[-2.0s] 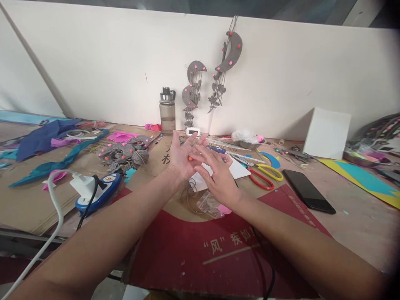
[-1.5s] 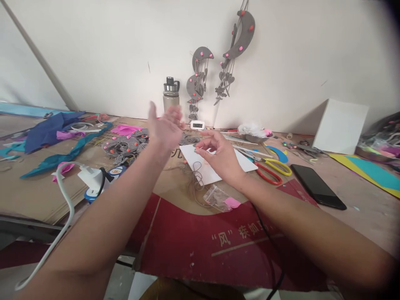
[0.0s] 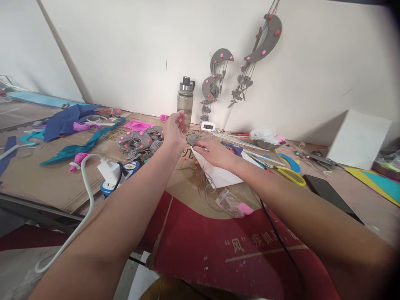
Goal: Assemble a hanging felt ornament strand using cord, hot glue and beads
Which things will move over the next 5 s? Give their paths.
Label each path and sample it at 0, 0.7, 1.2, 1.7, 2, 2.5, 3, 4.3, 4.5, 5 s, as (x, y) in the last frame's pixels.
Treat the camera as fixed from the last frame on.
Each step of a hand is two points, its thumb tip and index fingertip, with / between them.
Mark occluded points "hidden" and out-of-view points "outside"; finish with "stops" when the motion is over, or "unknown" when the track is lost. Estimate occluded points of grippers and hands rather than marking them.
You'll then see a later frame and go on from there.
clear plastic bag with orange clay: (197, 162) (233, 158) (236, 153) (234, 157) (230, 155) (229, 155) (227, 159) stops
left hand: (180, 111)/(183, 113) (233, 153)/(231, 152) (236, 150)/(231, 152) (243, 147)/(241, 154) (240, 152)/(232, 155) (240, 146)/(233, 147) stops
right hand: (195, 149)/(192, 152) (239, 155)/(235, 148) (246, 149)/(247, 154) (245, 149)/(246, 153) (244, 148)/(242, 155) (239, 153)/(239, 155) stops

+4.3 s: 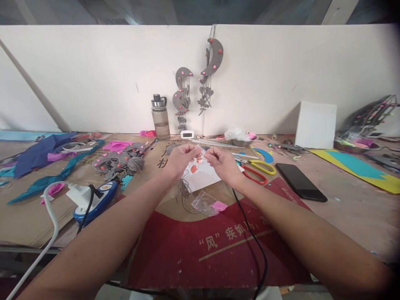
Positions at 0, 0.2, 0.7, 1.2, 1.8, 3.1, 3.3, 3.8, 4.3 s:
clear plastic bag with orange clay: (196, 163) (198, 163) (197, 164) (199, 164) (200, 166) stops
left hand: (203, 148)/(200, 154) (204, 150)/(201, 154) (204, 149)/(201, 153) (204, 151)/(203, 152) (206, 154)/(202, 157) (204, 153)/(202, 160) (202, 154)/(200, 160) (204, 155)/(201, 163) (204, 157)/(202, 163)
right hand: (206, 155)/(208, 160) (206, 155)/(209, 159) (207, 154)/(209, 159) (206, 153)/(208, 159) (206, 155)/(209, 161) (204, 156)/(208, 159) (203, 157)/(207, 160) (200, 162)/(209, 167) (200, 162)/(208, 167)

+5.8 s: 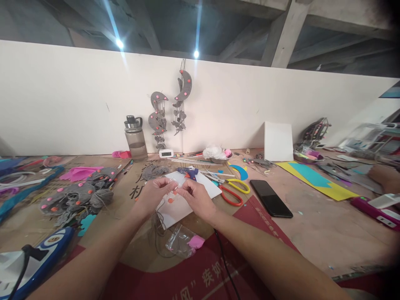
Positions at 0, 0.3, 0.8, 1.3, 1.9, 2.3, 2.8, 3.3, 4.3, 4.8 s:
clear plastic bag with orange clay: (172, 197) (172, 197) (171, 196) (171, 196) (231, 151) (229, 154) (226, 157) stops
clear plastic bag with pink clay: (184, 242) (184, 242) (184, 242) (184, 242) (184, 242) (184, 242) (184, 242) (184, 178) (181, 188) (182, 194)
left hand: (178, 184)/(175, 190) (178, 184)/(175, 190) (178, 182)/(175, 188) (177, 182)/(176, 189) (169, 174)/(170, 175) (171, 178)/(172, 178) (172, 180)/(173, 179) (171, 175)/(180, 180) (178, 183)/(174, 181) (182, 192)/(182, 195)
right hand: (177, 189)/(184, 195) (179, 188)/(184, 194) (179, 188)/(184, 195) (180, 189)/(181, 192) (234, 143)/(236, 144) (232, 154)/(235, 152) (190, 235)/(188, 230) (192, 184)/(187, 182) (186, 192)/(191, 194) (176, 199)/(184, 197)

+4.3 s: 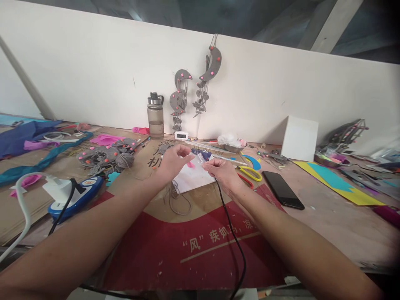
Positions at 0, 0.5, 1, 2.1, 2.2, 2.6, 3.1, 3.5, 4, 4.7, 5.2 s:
clear plastic bag with pink clay: (197, 161) (196, 167) (200, 168) (200, 166) (199, 163) (201, 168) (203, 160) stops
left hand: (195, 155)/(190, 153) (197, 164)/(196, 168) (199, 165)/(198, 170) (193, 166)/(190, 174) (192, 165)/(189, 173) (199, 169)/(197, 176) (197, 154)/(196, 157) (198, 159)/(197, 161) (197, 159)/(198, 163) stops
right hand: (202, 163)/(205, 167) (192, 168)/(198, 169) (199, 167)/(201, 171) (205, 167)/(208, 165) (206, 169)/(204, 169) (202, 168)/(198, 174) (206, 158)/(201, 158) (206, 160)/(200, 160) (202, 163)/(197, 161) (201, 163)/(198, 158) (203, 162)/(199, 156)

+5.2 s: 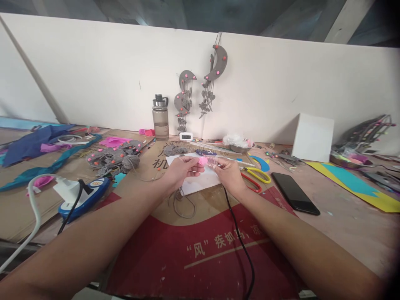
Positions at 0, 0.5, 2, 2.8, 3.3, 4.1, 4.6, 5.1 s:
left hand: (201, 158)/(202, 163) (207, 167)/(203, 162) (208, 167)/(202, 160) (202, 158)/(199, 161) (204, 161)/(203, 164) (206, 163)/(202, 165) (200, 158)/(197, 161) (199, 157)/(195, 160)

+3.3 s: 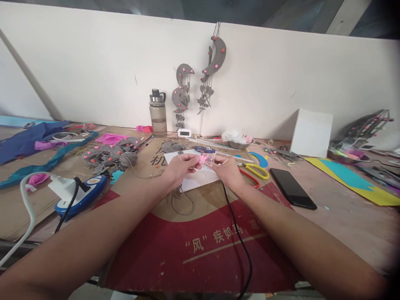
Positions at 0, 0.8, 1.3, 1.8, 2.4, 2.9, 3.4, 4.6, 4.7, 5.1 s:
clear plastic bag with pink clay: (206, 159) (207, 160) (202, 160) (202, 159) (201, 177) stops
small piece of pink clay: hidden hidden hidden hidden (191, 165) (206, 154) (203, 158) (205, 162) (205, 161) (195, 150)
left hand: (202, 158)/(201, 161) (204, 159)/(200, 161) (198, 154)/(195, 158) (197, 153)/(193, 156) (198, 159)/(193, 162) (205, 155)/(206, 160) (205, 158)/(205, 160) (207, 162)/(204, 164) (206, 160)/(204, 163) (189, 144)/(195, 151)
right hand: (203, 161)/(201, 156) (204, 160)/(201, 159) (203, 161)/(203, 159) (205, 160)/(205, 160) (220, 150)/(218, 151) (206, 159)/(204, 155) (208, 160)/(201, 157) (210, 163)/(206, 163) (210, 160)/(207, 160) (208, 153)/(206, 154)

